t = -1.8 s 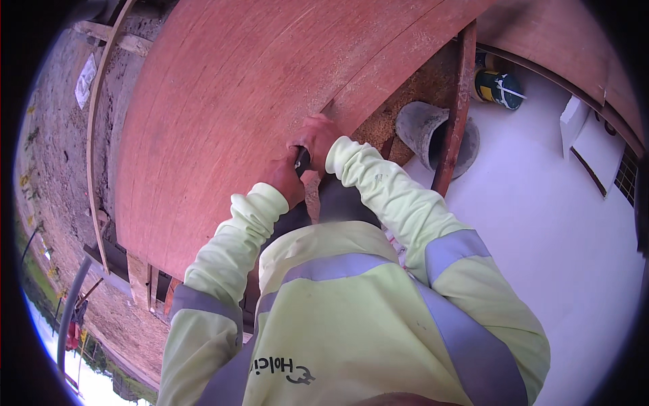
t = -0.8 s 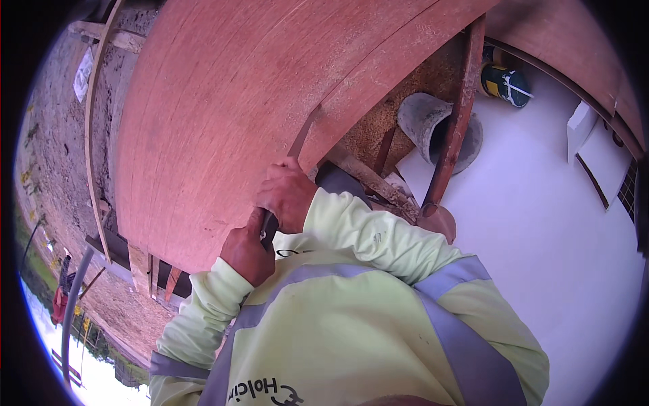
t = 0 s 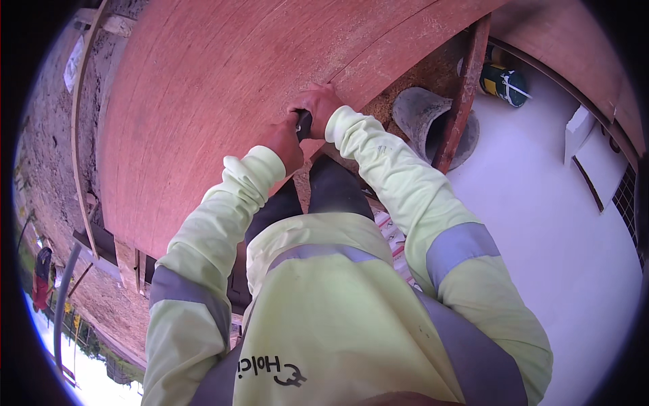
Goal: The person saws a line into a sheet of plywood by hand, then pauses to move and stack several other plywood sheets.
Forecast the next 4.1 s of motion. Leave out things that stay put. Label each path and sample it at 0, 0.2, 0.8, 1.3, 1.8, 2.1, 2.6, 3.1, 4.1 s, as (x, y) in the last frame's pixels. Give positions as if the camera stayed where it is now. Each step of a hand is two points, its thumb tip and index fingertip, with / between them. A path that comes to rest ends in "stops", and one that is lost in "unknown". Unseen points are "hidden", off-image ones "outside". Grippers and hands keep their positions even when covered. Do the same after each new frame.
handsaw with black handle: (304, 122) (261, 221) (258, 226) (252, 236) (261, 228) (304, 120) (299, 129) (284, 156) (263, 205)
left hand: (289, 153)/(290, 129) (257, 241)/(254, 198) (255, 242)/(251, 201) (249, 247)/(246, 207) (264, 248)/(253, 198) (288, 153)/(291, 121) (284, 162)/(284, 133) (273, 187)/(274, 155) (263, 217)/(255, 191)
right hand: (295, 132)/(293, 122) (264, 212)/(254, 198) (261, 210)/(252, 198) (251, 223)/(247, 209) (257, 212)/(254, 196) (292, 138)/(288, 120) (286, 145)/(284, 131) (278, 165)/(272, 150) (262, 197)/(258, 186)

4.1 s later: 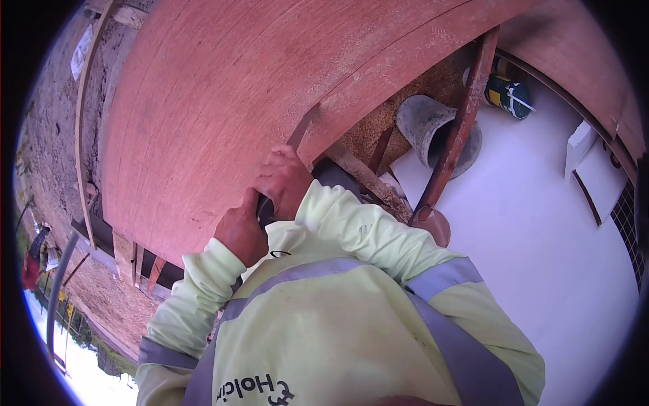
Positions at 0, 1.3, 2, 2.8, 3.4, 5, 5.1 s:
handsaw with black handle: (267, 206) (290, 144) (245, 236) (282, 163) stops
left hand: (265, 217)/(259, 191) (285, 170)/(281, 147) (251, 234)/(247, 214) (237, 213)/(219, 205) (235, 244)/(229, 240) (231, 190)/(222, 181) (229, 189)/(221, 179)
right hand: (265, 197)/(262, 187) (287, 153)/(284, 141) (258, 216)/(250, 211) (363, 125)/(360, 88) (313, 196)/(310, 171) unknown

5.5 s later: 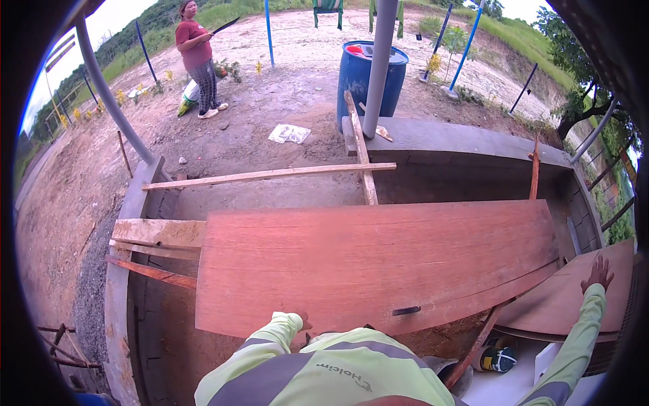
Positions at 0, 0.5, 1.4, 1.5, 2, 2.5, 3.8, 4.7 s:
left hand: (309, 328)/(302, 323) (310, 316)/(301, 316) (310, 319)/(304, 316) (312, 318)/(307, 314) (294, 327)/(290, 318) (303, 304)/(297, 304) (329, 299)/(322, 300) (321, 308)/(318, 301)
right hand: (584, 290)/(597, 270) (564, 327)/(572, 326) (405, 379)/(408, 377) (400, 386)/(404, 379) (382, 380)/(386, 377) (406, 338)/(410, 332) (409, 334)/(414, 329) (395, 363)/(400, 360)

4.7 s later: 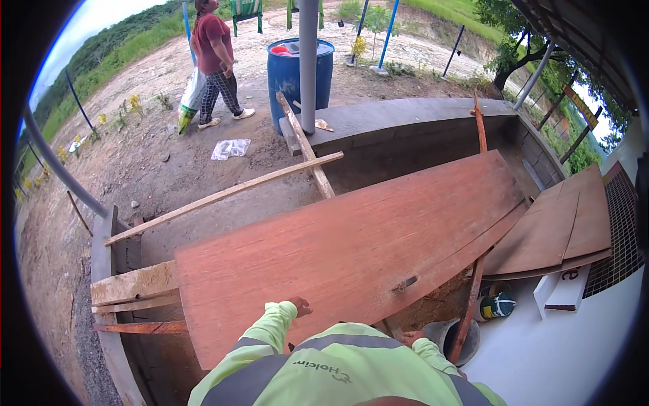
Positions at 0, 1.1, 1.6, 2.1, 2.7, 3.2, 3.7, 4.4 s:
left hand: (312, 311)/(307, 306) (313, 153)/(331, 166) (387, 144)/(396, 167) (413, 154)/(413, 175) (418, 150)/(429, 175) (398, 168)/(413, 186) (316, 329)/(300, 327) (409, 258)/(401, 264)
right hand: (401, 340)/(404, 336) (503, 264)/(497, 253) (522, 312)/(520, 300) (507, 304)/(506, 296) (515, 300)/(515, 288) (506, 296)/(508, 287) (411, 357)/(414, 359) (413, 328)/(417, 325)

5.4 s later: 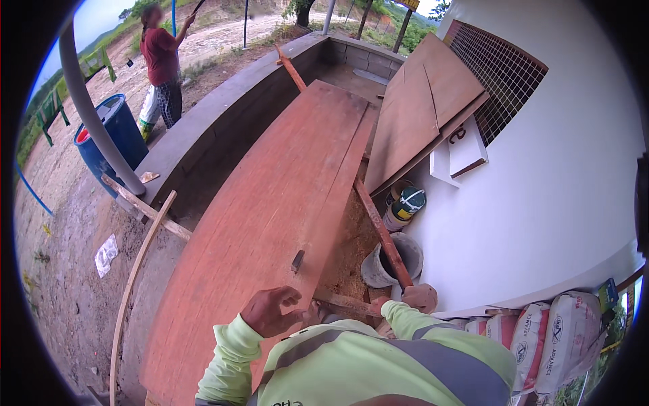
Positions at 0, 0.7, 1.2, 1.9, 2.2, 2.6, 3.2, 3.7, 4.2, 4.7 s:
left hand: (308, 317)/(297, 300) (249, 351)/(248, 357) (250, 365)/(245, 370) (268, 405)/outside outside (232, 372)/(227, 373) (229, 313)/(233, 318) (336, 263)/(330, 278) (318, 234)/(315, 250) (314, 182)/(293, 178)
right hand: (368, 309)/(371, 305) (321, 324)/(322, 319) (342, 341)/(345, 340) (352, 325)/(353, 324) (362, 317)/(365, 311) (388, 313)/(391, 310) (375, 261)/(372, 261) (353, 176)/(356, 183) (349, 166)/(346, 178) (339, 164)/(350, 165)

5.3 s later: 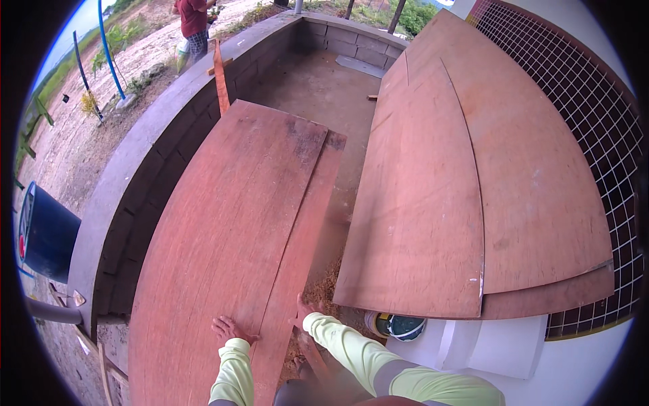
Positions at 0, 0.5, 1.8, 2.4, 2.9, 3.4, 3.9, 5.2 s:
left hand: (259, 338)/(220, 317) (263, 337)/(223, 316) (248, 326)/(237, 316) (266, 337)/(235, 314) (262, 342)/(242, 329) outside/(270, 397) outside outside
right hand: (291, 321)/(302, 295) (409, 324)/(423, 299) (587, 278)/(596, 275) (588, 275)/(597, 271) (581, 269)/(602, 243) (581, 250)/(598, 226) (582, 238)/(593, 213) (242, 346)/(214, 316)

